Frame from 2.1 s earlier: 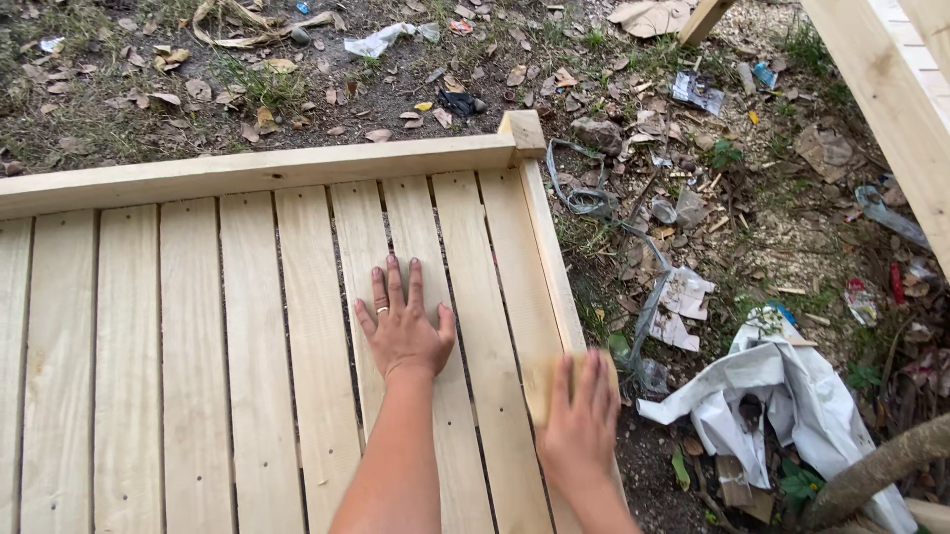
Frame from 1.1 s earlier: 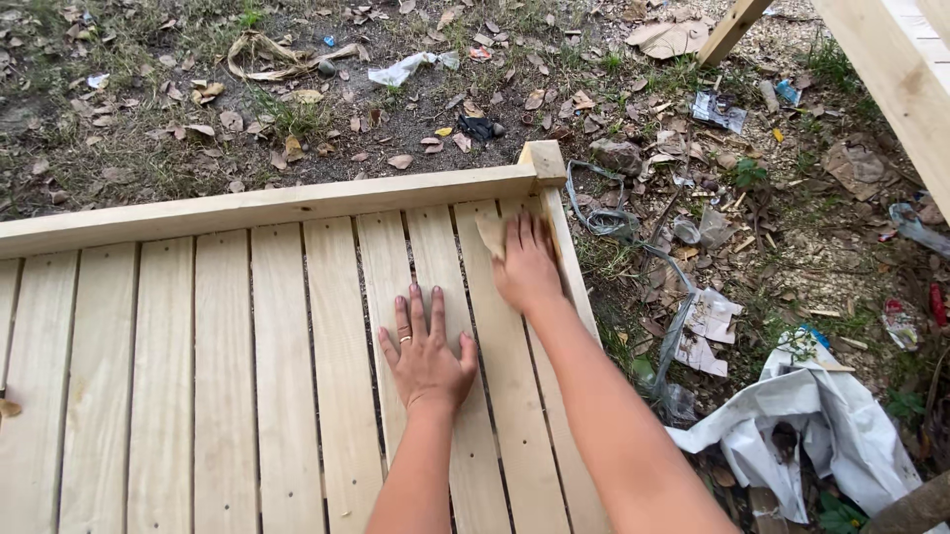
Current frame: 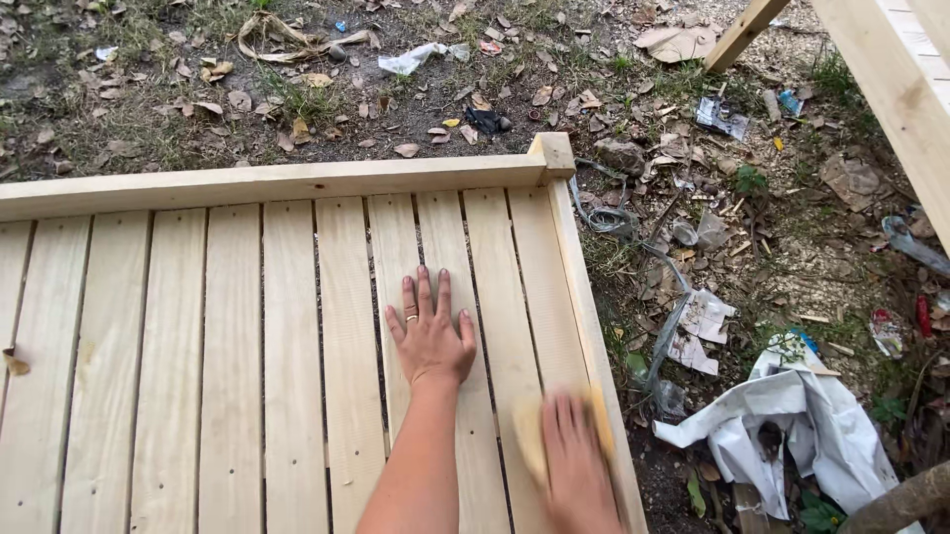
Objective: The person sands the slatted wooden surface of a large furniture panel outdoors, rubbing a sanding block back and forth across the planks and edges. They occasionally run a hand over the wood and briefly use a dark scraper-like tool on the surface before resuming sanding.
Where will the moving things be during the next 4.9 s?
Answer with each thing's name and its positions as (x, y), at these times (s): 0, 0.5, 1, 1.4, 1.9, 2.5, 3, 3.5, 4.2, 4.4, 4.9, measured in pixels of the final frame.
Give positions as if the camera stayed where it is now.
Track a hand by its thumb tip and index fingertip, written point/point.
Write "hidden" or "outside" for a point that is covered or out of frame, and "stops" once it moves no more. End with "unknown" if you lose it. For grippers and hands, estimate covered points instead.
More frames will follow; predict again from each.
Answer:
tan and black sandpaper sheet: (561, 427) (505, 222) (561, 469) (524, 292) (532, 441) (518, 383) (521, 406) (492, 210) (498, 267) (493, 227) (525, 390)
left hand: (462, 314)/(441, 271) (450, 312)/(432, 272) (452, 331)/(430, 290) (456, 373)/(429, 328) (456, 372)/(430, 328) (456, 374)/(430, 328) (458, 373)/(431, 327) (456, 375)/(430, 330) (450, 375)/(430, 329) stops
right hand: (534, 455)/(553, 403) (475, 250)/(492, 205) (552, 505)/(546, 442) (502, 319)/(515, 271) (511, 479)/(516, 436) (496, 415)/(495, 376) (501, 431)/(497, 389) (469, 222)/(471, 193) (482, 293)/(480, 260) (472, 251)/(474, 218) (514, 430)/(509, 384)

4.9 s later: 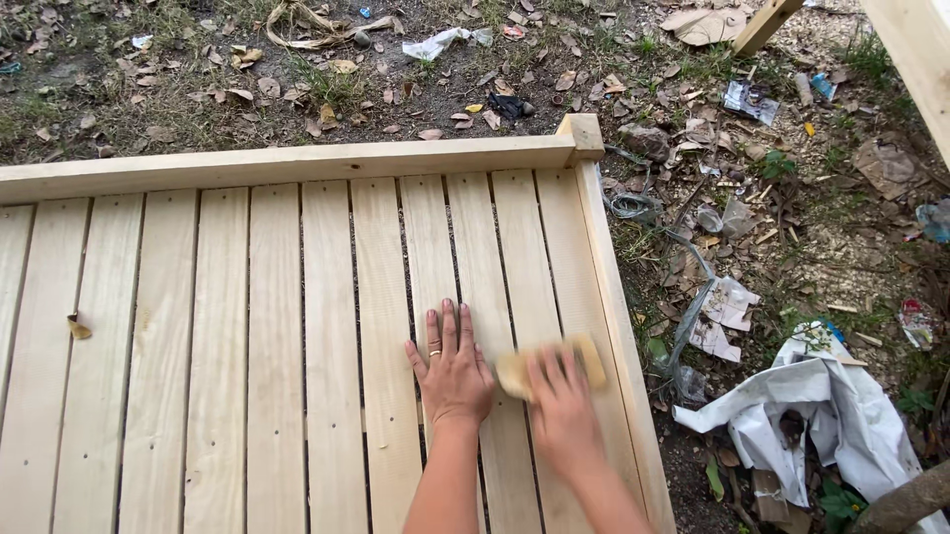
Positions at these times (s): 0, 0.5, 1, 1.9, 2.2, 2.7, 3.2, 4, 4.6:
tan and black sandpaper sheet: (551, 366) (535, 326) (538, 249) (543, 348) (535, 289) (531, 283) (553, 461) (478, 422) (467, 367)
left hand: (475, 349)/(461, 306) (474, 348)/(460, 305) (474, 348)/(461, 306) (474, 346)/(460, 305) (475, 348)/(460, 306) (472, 348)/(461, 306) (501, 367)/(506, 347) (512, 430)/(501, 387) (499, 385)/(487, 340)
right hand: (540, 404)/(535, 361) (529, 366)/(521, 322) (518, 283)/(521, 248) (530, 387)/(525, 340) (519, 322)/(514, 277) (518, 314)/(510, 273) (565, 484)/(558, 464) (566, 380)/(570, 354) (564, 360)/(575, 332)

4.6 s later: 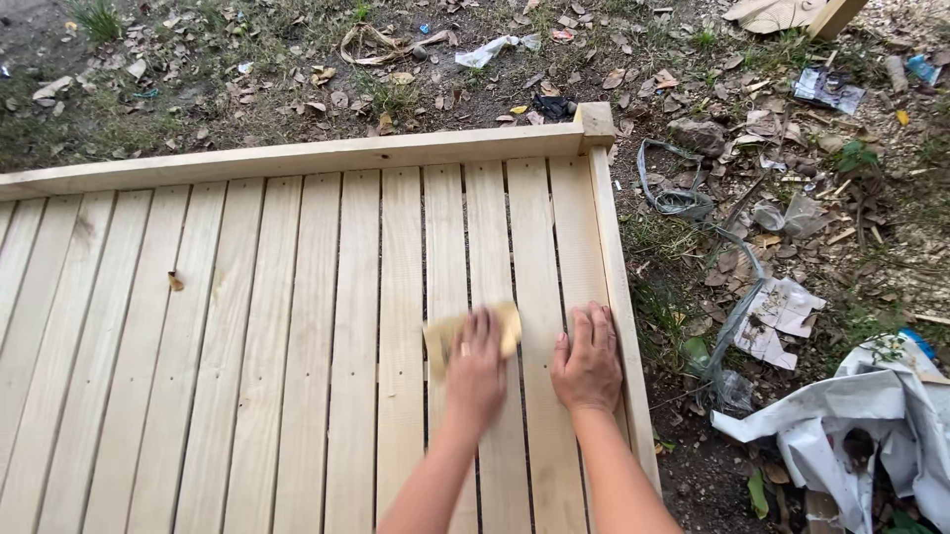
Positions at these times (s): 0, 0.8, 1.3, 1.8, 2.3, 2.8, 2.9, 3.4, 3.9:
tan and black sandpaper sheet: (472, 335) (479, 290) (467, 197) (485, 401) (482, 198) (471, 303) (470, 233) (479, 380) (466, 204)
left hand: (501, 355)/(491, 312) (508, 308)/(500, 268) (499, 200)/(490, 173) (511, 420)/(510, 374) (514, 201)/(505, 169) (493, 323)/(493, 283) (497, 249)/(490, 211) (506, 412)/(505, 363) (501, 209)/(488, 181)

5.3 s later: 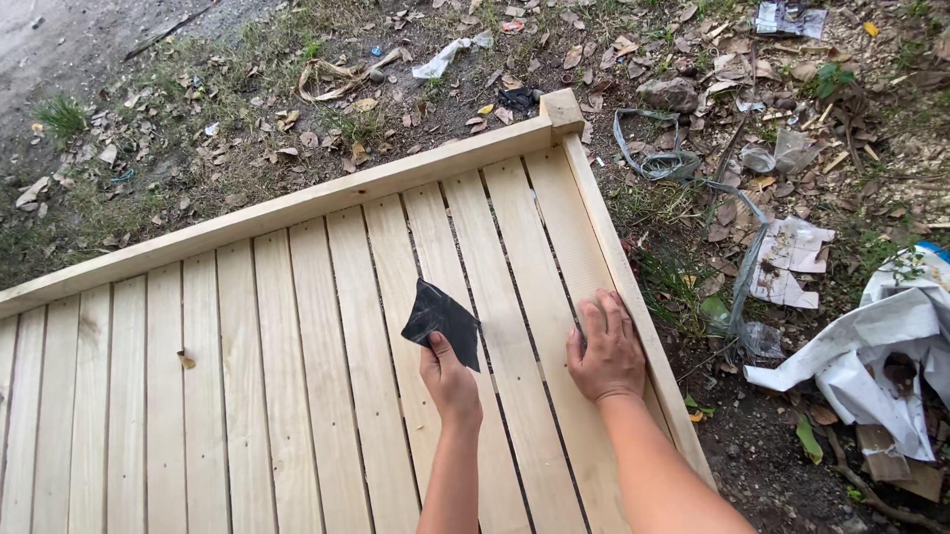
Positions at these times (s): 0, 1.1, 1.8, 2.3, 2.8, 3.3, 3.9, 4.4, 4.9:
tan and black sandpaper sheet: (442, 322) (475, 339) hidden hidden hidden hidden hidden hidden hidden
tan and black sandpaper sheet: hidden hidden hidden hidden outside outside outside outside (497, 447)
left hand: (433, 334)/(448, 318) (474, 334)/(473, 323) (527, 340)/(484, 308) (516, 336)/(486, 301) (415, 532)/(389, 489) outside outside outside (516, 452)/(510, 415)
right hand: (575, 332)/(583, 302) (575, 333)/(583, 304) (574, 333)/(583, 302) (581, 431)/(582, 378) outside/(441, 507) outside outside (482, 528)/(469, 515) (579, 372)/(586, 348)

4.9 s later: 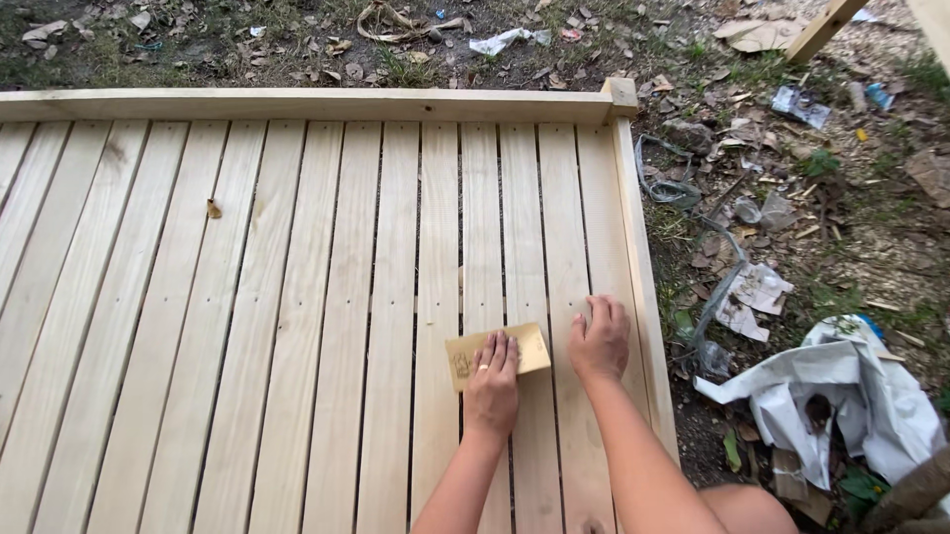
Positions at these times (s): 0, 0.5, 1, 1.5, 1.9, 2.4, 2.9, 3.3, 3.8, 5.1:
tan and black sandpaper sheet: (497, 355) (507, 150) (488, 241) (491, 235) (508, 218) (513, 219) (511, 219) (507, 229) (506, 223) (485, 201)
left hand: (506, 370)/(509, 338) (522, 162)/(519, 135) (484, 265)/(488, 269) (472, 246)/(480, 247) (502, 244)/(489, 222) (510, 249)/(508, 242) (504, 254)/(502, 249) (503, 260)/(500, 260) (502, 255)/(497, 255) (488, 228)/(475, 239)
right hand: (577, 318)/(589, 299) (562, 285)/(587, 260) stops

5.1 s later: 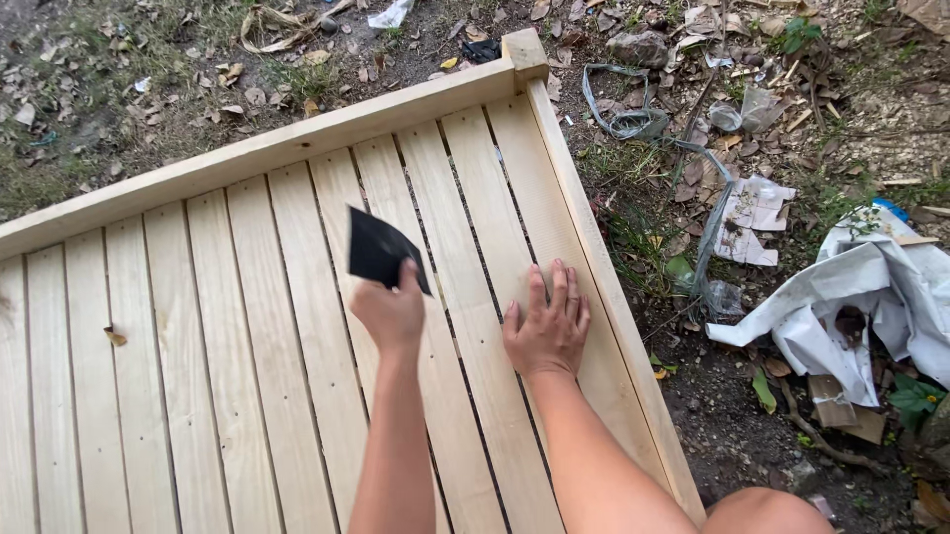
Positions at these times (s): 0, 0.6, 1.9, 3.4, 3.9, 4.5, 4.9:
tan and black sandpaper sheet: (386, 252) (452, 267) (485, 364) (451, 195) (476, 330) (483, 364) (460, 287)
left hand: (411, 268)/(403, 283) (444, 294)/(443, 255) (477, 391)/(471, 344) (465, 215)/(464, 175) (487, 352)/(484, 309) (501, 393)/(490, 345) (480, 308)/(467, 268)
right hand: (514, 305)/(537, 267) (514, 305)/(537, 267) (546, 307)/(540, 270) stops

